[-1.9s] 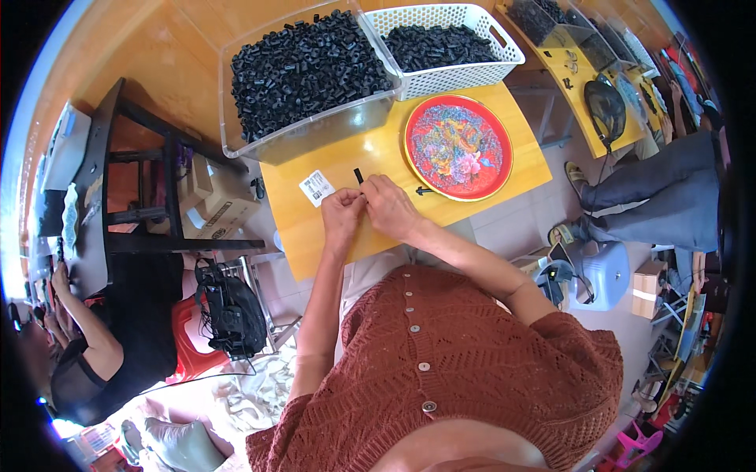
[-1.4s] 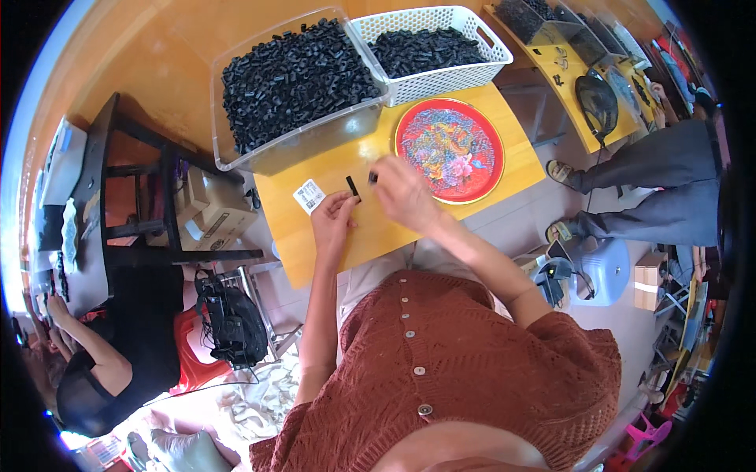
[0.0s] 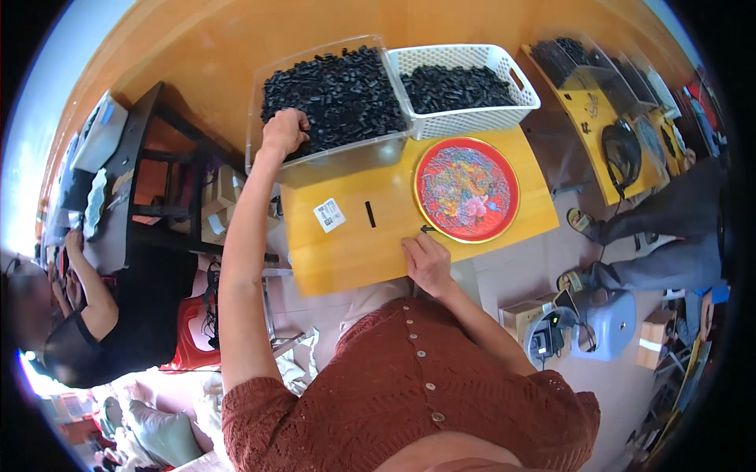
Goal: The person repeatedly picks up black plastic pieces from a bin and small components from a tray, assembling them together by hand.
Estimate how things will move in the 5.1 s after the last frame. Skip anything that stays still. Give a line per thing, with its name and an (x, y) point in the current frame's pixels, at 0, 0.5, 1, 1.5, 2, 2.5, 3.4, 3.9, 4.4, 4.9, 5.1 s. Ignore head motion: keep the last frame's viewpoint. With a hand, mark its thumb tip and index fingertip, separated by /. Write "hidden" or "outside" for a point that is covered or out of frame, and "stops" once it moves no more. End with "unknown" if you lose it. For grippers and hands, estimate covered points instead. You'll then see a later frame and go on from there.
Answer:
left hand: (301, 137)/(300, 127) (314, 142)/(313, 130) (376, 224)/(374, 217) (380, 228)/(376, 220) (382, 227)/(379, 220) (384, 227)/(382, 221) (388, 228)/(386, 223) (385, 227)/(384, 220) (381, 226)/(381, 216) (384, 229)/(384, 220) (385, 229)/(385, 222)
right hand: (409, 247)/(409, 244) (422, 249)/(423, 246) (475, 216)/(478, 211) (482, 211)/(479, 204) (390, 216)/(388, 210) (389, 220)/(387, 214) (349, 122)/(340, 120) (343, 114)/(342, 113) (390, 210)/(385, 205) (390, 220)/(387, 214) (390, 219)/(387, 215)

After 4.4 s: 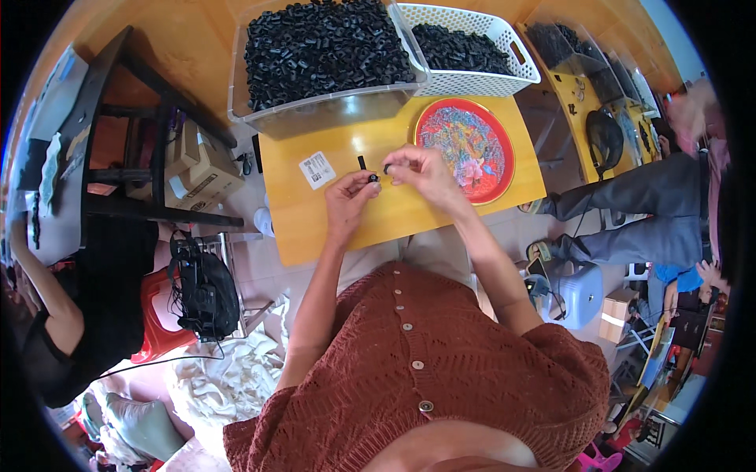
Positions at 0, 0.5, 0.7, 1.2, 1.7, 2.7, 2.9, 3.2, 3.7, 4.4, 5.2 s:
black plastic piece: (386, 169) (381, 176) (380, 177) (380, 180) (376, 181) (378, 179) (371, 176) hidden hidden hidden hidden
left hand: (374, 185)/(373, 174) (377, 188)/(376, 179) (377, 189)/(377, 181) (376, 191)/(379, 186) (374, 188)/(376, 184) (376, 183)/(378, 182) (372, 180)/(374, 178) (370, 176)/(373, 173) (372, 179)/(370, 172) (287, 74)/(288, 67) (318, 77)/(315, 72)
right hand: (390, 167)/(384, 163) (386, 179)/(383, 172) (387, 178)/(384, 173) (387, 180)/(386, 176) (385, 184)/(384, 178) (383, 187)/(381, 177) (379, 184)/(377, 176) (378, 187)/(377, 176) (483, 74)/(494, 46) (395, 213)/(390, 204) (440, 202)/(440, 194)

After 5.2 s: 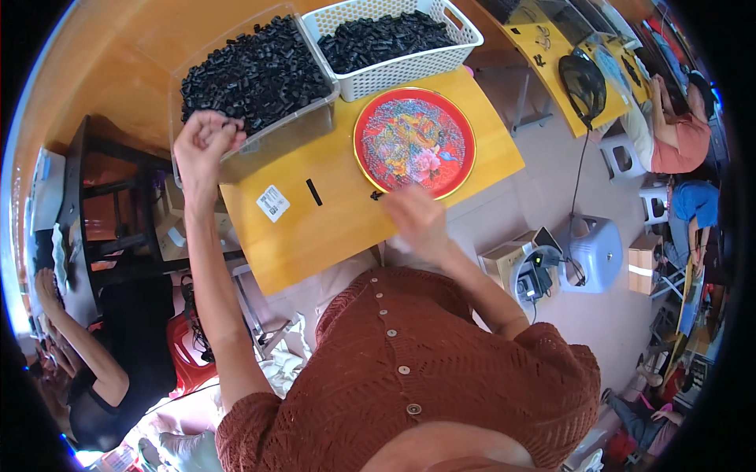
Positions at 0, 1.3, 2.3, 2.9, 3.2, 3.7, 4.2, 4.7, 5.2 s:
small metal spring: hidden (427, 145) (335, 187) hidden hidden hidden hidden hidden hidden
black plastic piece: hidden hidden hidden hidden hidden hidden hidden (289, 96) (345, 181)
left hand: (234, 125)/(231, 121) (329, 194)/(326, 191) (337, 197)/(333, 191) (340, 199)/(338, 194) (342, 196)/(339, 194) (343, 196)/(340, 193) (337, 195)/(336, 193) stops
right hand: (395, 206)/(392, 198) (434, 151)/(431, 142) (340, 189)/(340, 182) (339, 198)/(341, 192) (305, 123)/(303, 122) (280, 95)/(270, 101) (268, 95)/(266, 90) (294, 94)/(290, 91) (347, 186)/(343, 181)

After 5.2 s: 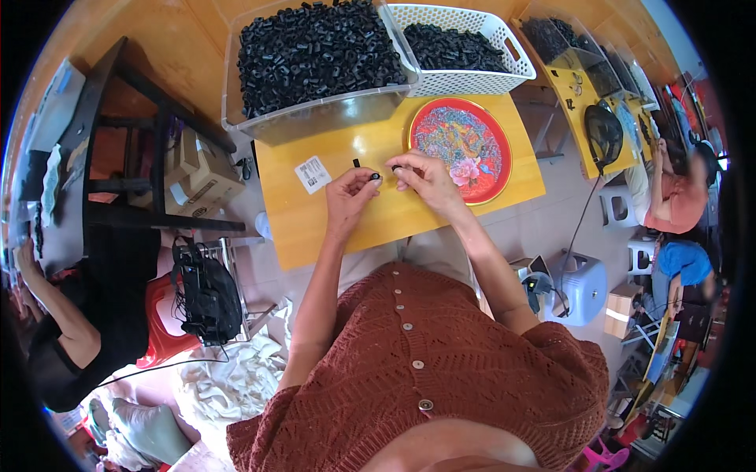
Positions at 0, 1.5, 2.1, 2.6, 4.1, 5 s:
black plastic piece: (396, 168) (381, 178) (381, 178) hidden hidden hidden
left hand: (378, 181)/(377, 175) (379, 187)/(381, 184) (377, 185)/(377, 185) (371, 179)/(373, 181) (323, 68)/(321, 59) (371, 178)/(369, 174)
right hand: (398, 172)/(393, 167) (389, 178)/(388, 176) (389, 178)/(386, 174) (378, 187)/(378, 178) (390, 211)/(388, 204) (449, 180)/(450, 169)

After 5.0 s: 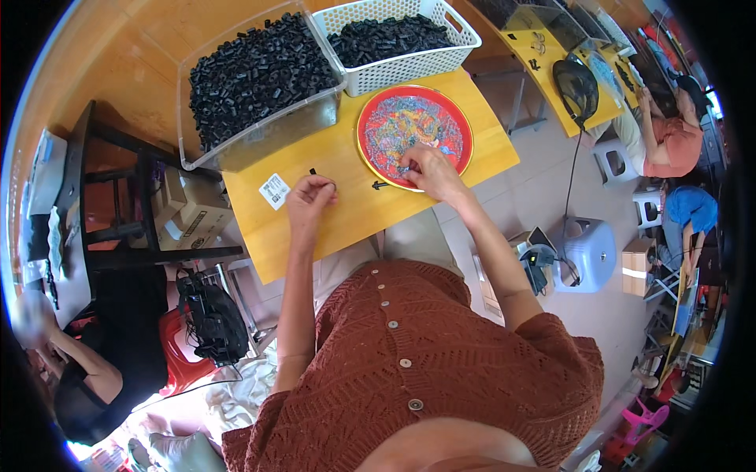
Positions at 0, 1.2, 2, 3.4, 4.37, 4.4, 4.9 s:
small metal spring: hidden (413, 148) (349, 180) hidden hidden hidden hidden
left hand: (329, 185)/(328, 181) (332, 192)/(331, 183) (337, 196)/(333, 188) (349, 201)/(346, 193) (347, 200)/(347, 194) (346, 198)/(346, 192) (340, 194)/(342, 184)
right hand: (412, 170)/(409, 159) (422, 151)/(416, 149) (358, 178)/(352, 176) (300, 92)/(297, 90) (267, 101)/(261, 102) (265, 97)/(260, 99) (343, 171)/(336, 168)

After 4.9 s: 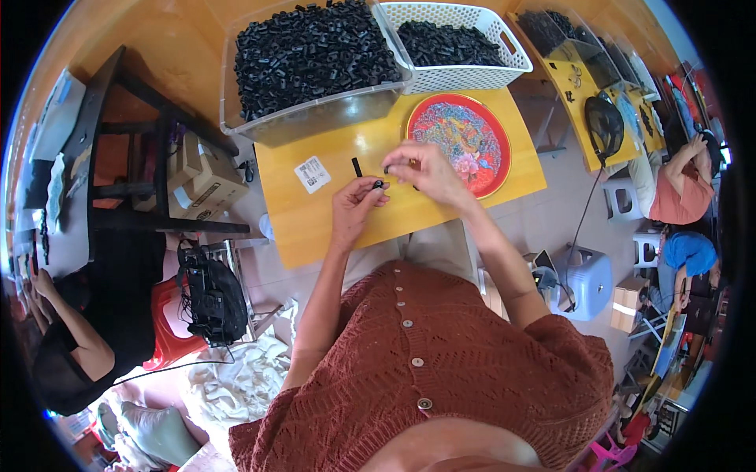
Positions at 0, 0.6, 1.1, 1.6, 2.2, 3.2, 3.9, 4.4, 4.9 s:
black plastic piece: (386, 170) (386, 182) (387, 185) (383, 186) (381, 184) hidden hidden hidden hidden
left hand: (379, 190)/(381, 180) (381, 192)/(383, 186) (382, 194)/(385, 190) (382, 193)/(385, 193) (380, 189)/(382, 189) (377, 188)/(381, 190) (379, 185)/(382, 180) (283, 64)/(277, 58) (274, 60)/(271, 53)
right hand: (391, 167)/(384, 163) (392, 184)/(387, 178) (394, 184)/(393, 182) (391, 185)/(392, 185) (388, 197)/(388, 186) (387, 200)/(383, 189) (438, 67)/(442, 38) (454, 193)/(451, 187) (488, 186)/(487, 180)

